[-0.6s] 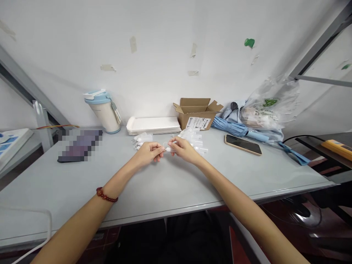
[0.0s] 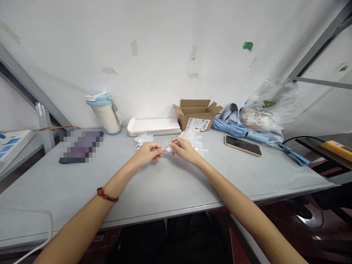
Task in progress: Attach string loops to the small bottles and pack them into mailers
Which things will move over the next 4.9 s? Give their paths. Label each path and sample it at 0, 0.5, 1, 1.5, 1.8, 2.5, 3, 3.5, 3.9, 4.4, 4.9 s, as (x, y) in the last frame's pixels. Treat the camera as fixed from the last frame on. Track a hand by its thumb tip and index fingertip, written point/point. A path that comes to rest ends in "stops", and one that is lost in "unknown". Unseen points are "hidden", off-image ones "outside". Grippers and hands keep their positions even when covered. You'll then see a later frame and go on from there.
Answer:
small clear bottle with white cap and string loop: (171, 149) (141, 136) (144, 135) (144, 134) (144, 134) hidden hidden hidden hidden hidden hidden
small clear bottle with white cap and string loop: hidden hidden hidden (181, 137) (181, 138) (173, 137) (170, 140) stops
left hand: (167, 149)/(164, 154) (133, 132)/(133, 136) (137, 134)/(137, 134) (134, 133)/(136, 133) (135, 133)/(137, 134) (161, 142)/(162, 142) (162, 141)/(161, 146) stops
right hand: (169, 143)/(170, 146) (187, 136)/(183, 133) (186, 139)/(182, 133) (184, 139)/(181, 134) (183, 139)/(179, 135) (179, 134)/(178, 140) (176, 137)/(177, 144) stops

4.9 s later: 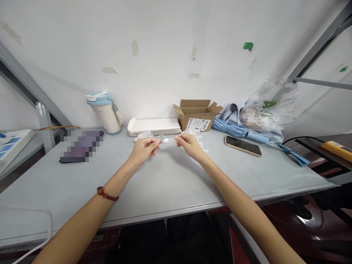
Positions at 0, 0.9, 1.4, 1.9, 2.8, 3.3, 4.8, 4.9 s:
small clear bottle with white cap and string loop: (170, 140) (168, 142) (171, 140) (169, 141) (171, 139) (152, 128) hidden hidden
left hand: (162, 141)/(160, 148) (162, 145)/(161, 151) (163, 146)/(165, 145) (163, 143)/(161, 147) (160, 139)/(159, 143) (143, 131)/(142, 135) (144, 135)/(146, 132) (148, 137)/(150, 134)
right hand: (175, 136)/(176, 143) (173, 139)/(176, 148) (176, 136)/(177, 144) (175, 137)/(176, 144) (176, 136)/(176, 142) (177, 138)/(176, 137) (185, 140)/(183, 138) (184, 142)/(182, 138)

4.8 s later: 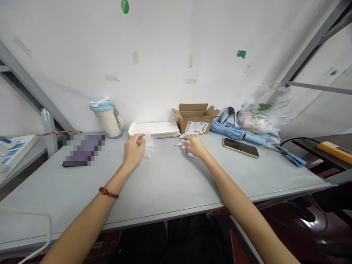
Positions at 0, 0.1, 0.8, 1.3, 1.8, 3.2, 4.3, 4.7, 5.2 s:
small clear bottle with white cap and string loop: hidden hidden (185, 141) (182, 140) (173, 143) (172, 144) (172, 147) stops
left hand: (144, 139)/(146, 136) (148, 141)/(150, 137) (153, 144)/(156, 140) (154, 145)/(157, 142) (160, 147)/(163, 147) (163, 146)/(165, 148) (165, 150)/(165, 155) (164, 148)/(165, 152) (162, 146)/(163, 147)
right hand: (184, 143)/(182, 141) (183, 145)/(181, 141) (182, 147)/(177, 142) (182, 140)/(178, 138) (174, 143)/(173, 140) (173, 145)/(173, 142) (170, 148)/(170, 146) (172, 143)/(173, 141) (172, 145)/(172, 143)

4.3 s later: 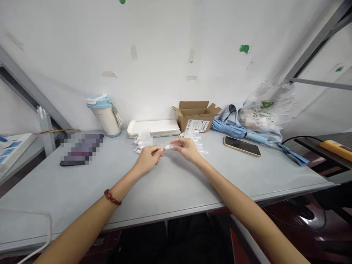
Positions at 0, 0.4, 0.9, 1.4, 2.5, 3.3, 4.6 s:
small clear bottle with white cap and string loop: (172, 146) (172, 145) (171, 145) (172, 144) (170, 147) (172, 144) (145, 147)
left hand: (165, 149)/(165, 154) (164, 147)/(164, 151) (161, 144)/(162, 146) (164, 148)/(163, 152) (165, 148)/(163, 155) (164, 146)/(163, 152) (139, 144)/(136, 148)
right hand: (170, 147)/(170, 145) (172, 141)/(173, 140) (172, 144)/(172, 142) (173, 142)/(174, 141) (171, 142)/(172, 144) (172, 140)/(174, 142) (188, 144)/(181, 143)

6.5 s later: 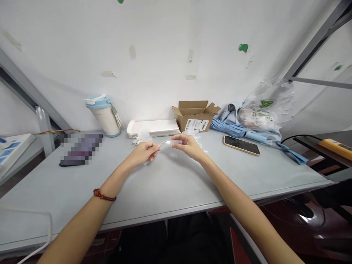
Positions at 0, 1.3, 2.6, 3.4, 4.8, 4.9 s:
small clear bottle with white cap and string loop: (172, 142) (170, 146) (169, 148) (166, 143) (152, 146) (149, 146)
left hand: (162, 146)/(159, 153) (163, 146)/(158, 153) (163, 148)/(159, 154) (159, 141)/(157, 147) (146, 147)/(140, 153) (142, 146)/(137, 152)
right hand: (173, 145)/(170, 141) (171, 149)/(167, 145) (169, 151)/(164, 147) (170, 146)/(168, 144) (182, 138)/(179, 135) (187, 137)/(184, 135)

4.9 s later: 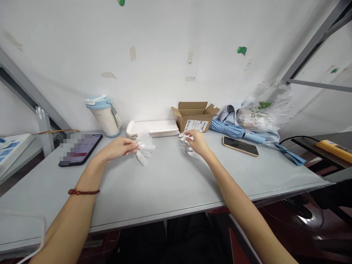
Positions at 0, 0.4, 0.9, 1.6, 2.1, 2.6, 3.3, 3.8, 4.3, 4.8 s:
small clear bottle with white cap and string loop: hidden hidden hidden (191, 154) (182, 152) (171, 155) (171, 154) (171, 152) stops
left hand: (142, 146)/(136, 152) (139, 146)/(134, 151) (136, 142)/(128, 148) (146, 142)/(139, 148) (157, 146)/(153, 151) (167, 155)/(167, 157) (162, 148)/(160, 153) (162, 151)/(157, 157) (161, 157)/(160, 159) (163, 152)/(161, 157)
right hand: (187, 138)/(183, 135) (190, 142)/(186, 139) (188, 143)/(185, 144) (189, 158)/(190, 155) (177, 154)/(176, 155) (167, 159)/(166, 160) (170, 155)/(165, 156) (173, 155)/(169, 153) (175, 151)/(170, 148) (171, 151)/(166, 151)

